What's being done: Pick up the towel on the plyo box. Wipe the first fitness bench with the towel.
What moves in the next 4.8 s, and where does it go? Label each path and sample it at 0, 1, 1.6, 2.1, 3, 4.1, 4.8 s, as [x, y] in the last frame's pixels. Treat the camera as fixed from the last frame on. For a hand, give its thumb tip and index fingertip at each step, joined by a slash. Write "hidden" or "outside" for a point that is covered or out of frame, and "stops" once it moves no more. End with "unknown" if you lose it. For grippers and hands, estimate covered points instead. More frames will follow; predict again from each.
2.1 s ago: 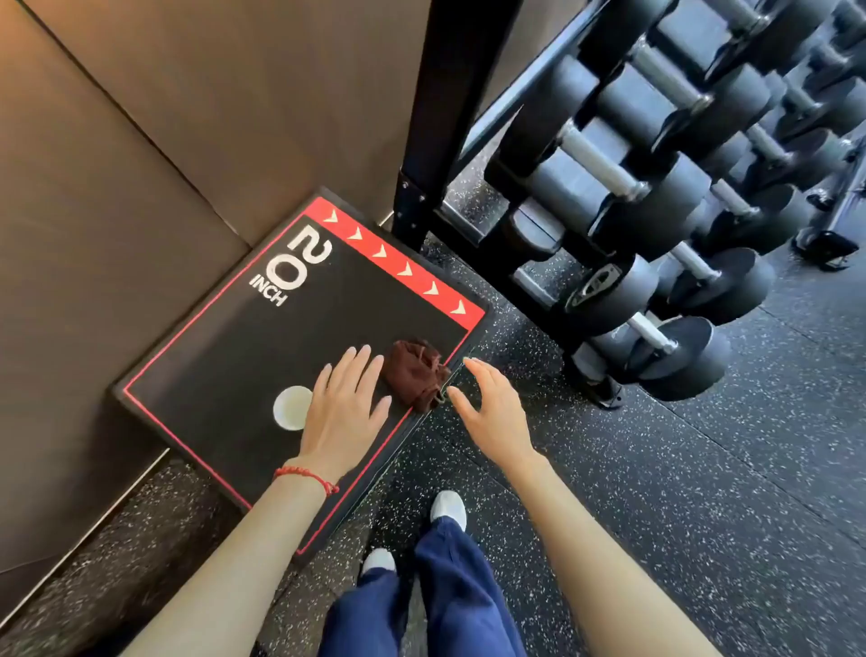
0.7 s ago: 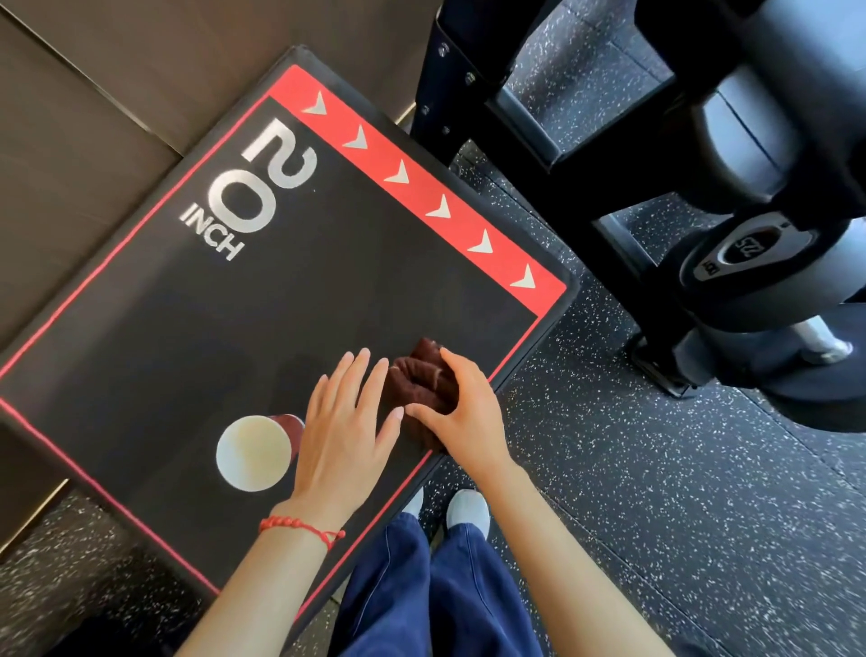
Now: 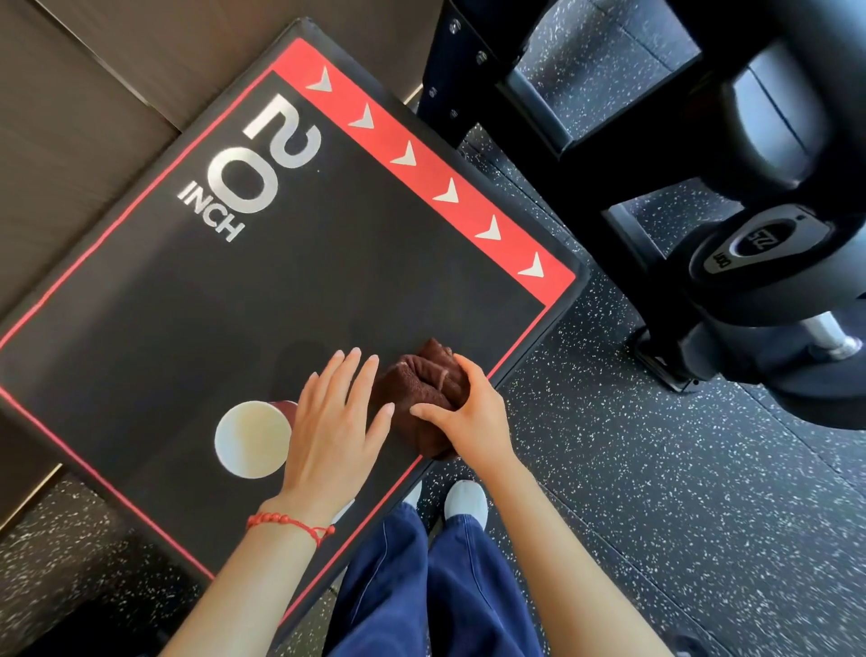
brown towel: [421, 393] [477, 443] [621, 565] outside outside outside outside
left hand: [386, 399]/[368, 365] [437, 426]/[424, 383] [568, 540]/[558, 478] outside outside outside outside
right hand: [411, 407]/[450, 351] [466, 445]/[502, 423] [611, 563]/[646, 537] outside outside outside outside

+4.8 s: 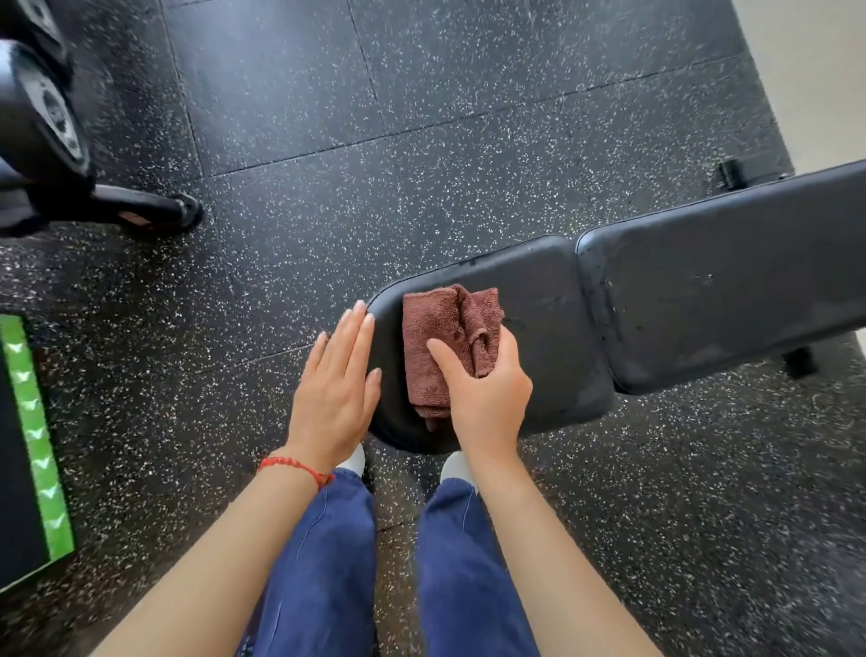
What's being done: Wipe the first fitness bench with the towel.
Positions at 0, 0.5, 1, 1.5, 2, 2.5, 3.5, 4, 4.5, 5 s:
brown towel: [449, 344] [439, 338] [454, 398] [477, 301] [490, 364] [512, 335] [529, 339] [509, 275] [561, 278] [596, 318]
left hand: [372, 363]/[367, 316] [367, 357]/[367, 315] [369, 357]/[367, 313] [412, 350]/[395, 306] [412, 348]/[395, 303] [409, 348]/[394, 303] [460, 356]/[439, 313] stops
right hand: [433, 337]/[476, 318] [436, 320]/[460, 313] [452, 387]/[473, 379] [480, 285]/[497, 283] [492, 353]/[512, 330] [511, 328]/[529, 309] [528, 328]/[542, 310] [514, 262]/[526, 249] [567, 263]/[576, 253] [600, 304]/[607, 291]

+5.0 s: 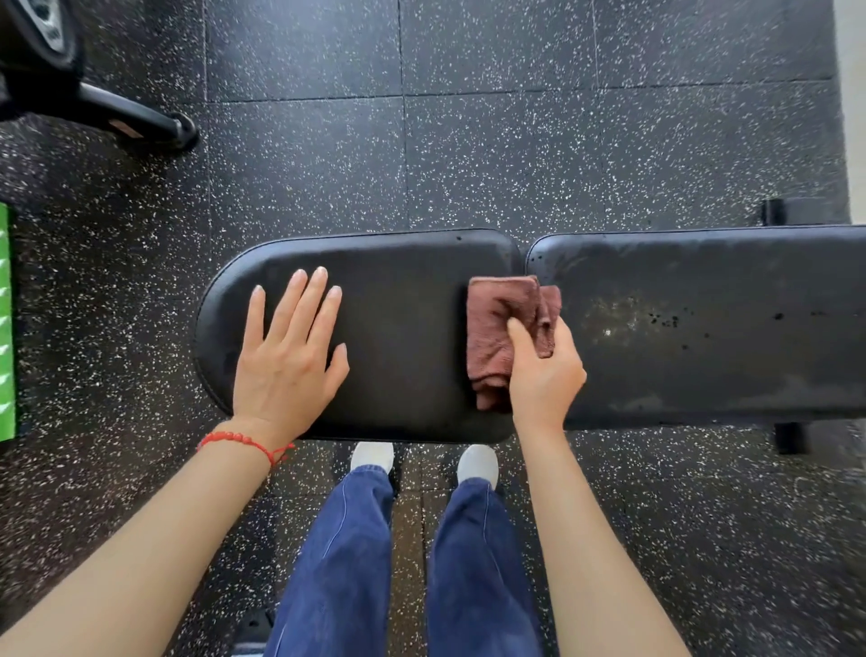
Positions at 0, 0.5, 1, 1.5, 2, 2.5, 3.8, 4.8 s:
brown towel: [509, 333] [444, 403] [490, 400] [589, 375] [581, 273] [620, 377] [675, 276] [714, 313]
left hand: [332, 334]/[323, 282] [381, 344]/[384, 301] [384, 346]/[384, 304] [507, 344]/[507, 303] [509, 339]/[503, 299] [529, 340]/[518, 305] [585, 321]/[570, 282] [651, 327]/[643, 285]
right hand: [515, 318]/[531, 306] [445, 391]/[469, 367] [495, 387]/[511, 367] [593, 364]/[618, 347] [586, 263]/[611, 249] [627, 369]/[644, 354] [685, 260]/[704, 249] [729, 297]/[740, 288]

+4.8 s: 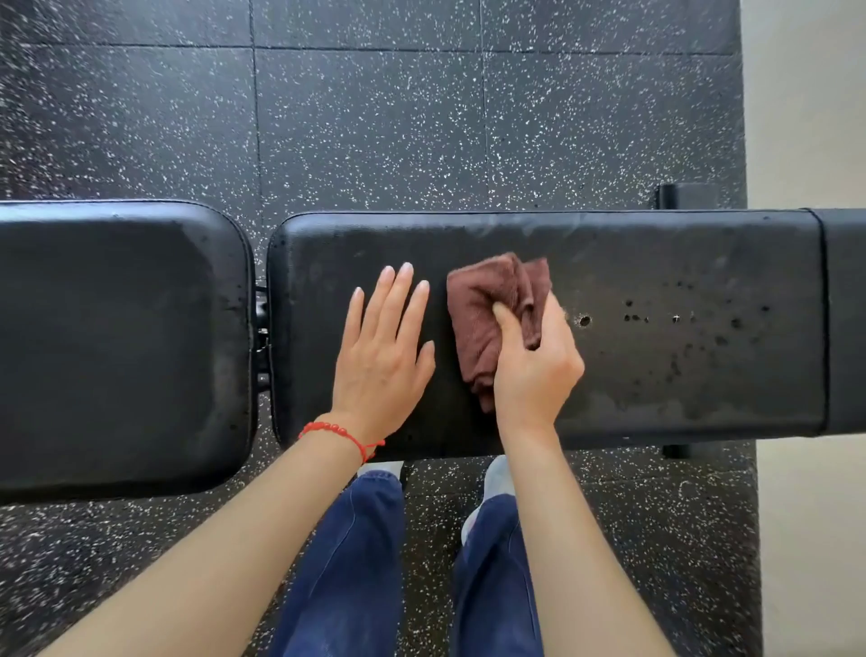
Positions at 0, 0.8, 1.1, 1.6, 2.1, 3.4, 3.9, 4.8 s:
brown towel: [494, 317] [561, 311] [590, 296] [607, 360] [650, 307] [718, 390] [754, 251] [798, 231]
left hand: [421, 335]/[415, 281] [427, 331]/[419, 280] [453, 329]/[444, 278] [529, 345]/[523, 293] [531, 342]/[524, 292] [617, 332]/[606, 282] [619, 330]/[606, 282] [691, 332]/[683, 289]
right hand: [500, 298]/[531, 285] [570, 294]/[594, 278] [596, 286]/[622, 275] [615, 347]/[645, 330] [658, 299]/[678, 287] [731, 378]/[748, 357] [771, 236]/[794, 222] [830, 207]/[842, 200]

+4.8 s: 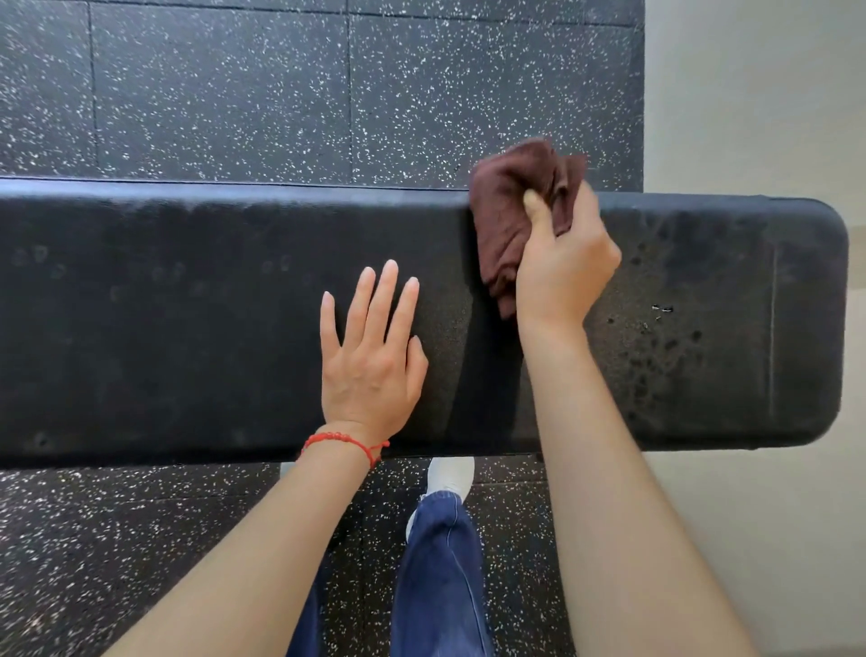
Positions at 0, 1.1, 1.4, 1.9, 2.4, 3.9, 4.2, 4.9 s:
brown towel: [521, 214] [626, 427] [627, 397] [645, 219] [650, 411] [750, 224] [779, 335] [819, 211]
left hand: [409, 331]/[405, 280] [456, 348]/[463, 289] [530, 338]/[526, 284] [533, 337]/[527, 281] [545, 327]/[533, 279] [662, 306]/[650, 254] stops
right hand: [536, 184]/[572, 178] [640, 418]/[659, 392] [638, 384]/[664, 369] [663, 194]/[693, 179] [665, 403]/[689, 382] [787, 198]/[810, 183] [800, 325]/[820, 307] [857, 190]/outside

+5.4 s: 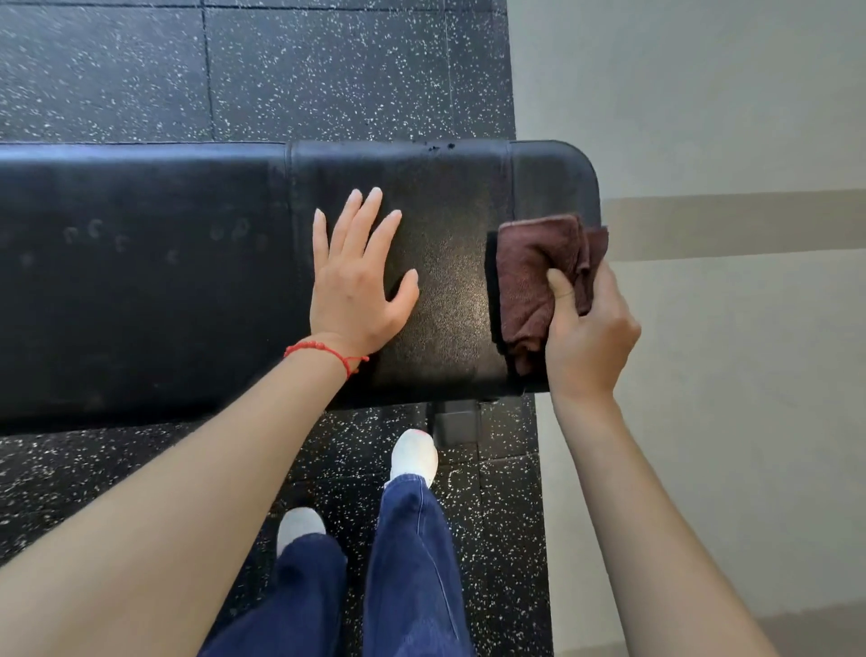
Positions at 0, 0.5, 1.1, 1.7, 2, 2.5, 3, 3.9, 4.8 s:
brown towel: [547, 280] [509, 404] [469, 412] [470, 406] [471, 411] [344, 425] [431, 421] [214, 444] outside
left hand: [411, 265]/[394, 215] [325, 381]/[322, 332] [259, 375]/[251, 329] [255, 368]/[248, 329] [253, 366]/[248, 330] [250, 370]/[247, 331] [253, 371]/[248, 334] [28, 413]/outside outside
right hand: [552, 267]/[578, 258] [510, 400]/[547, 385] [467, 413]/[513, 399] [473, 415]/[517, 395] [471, 426]/[514, 399] [348, 433]/[382, 405] [433, 431]/[472, 413] [198, 454]/[250, 432] outside

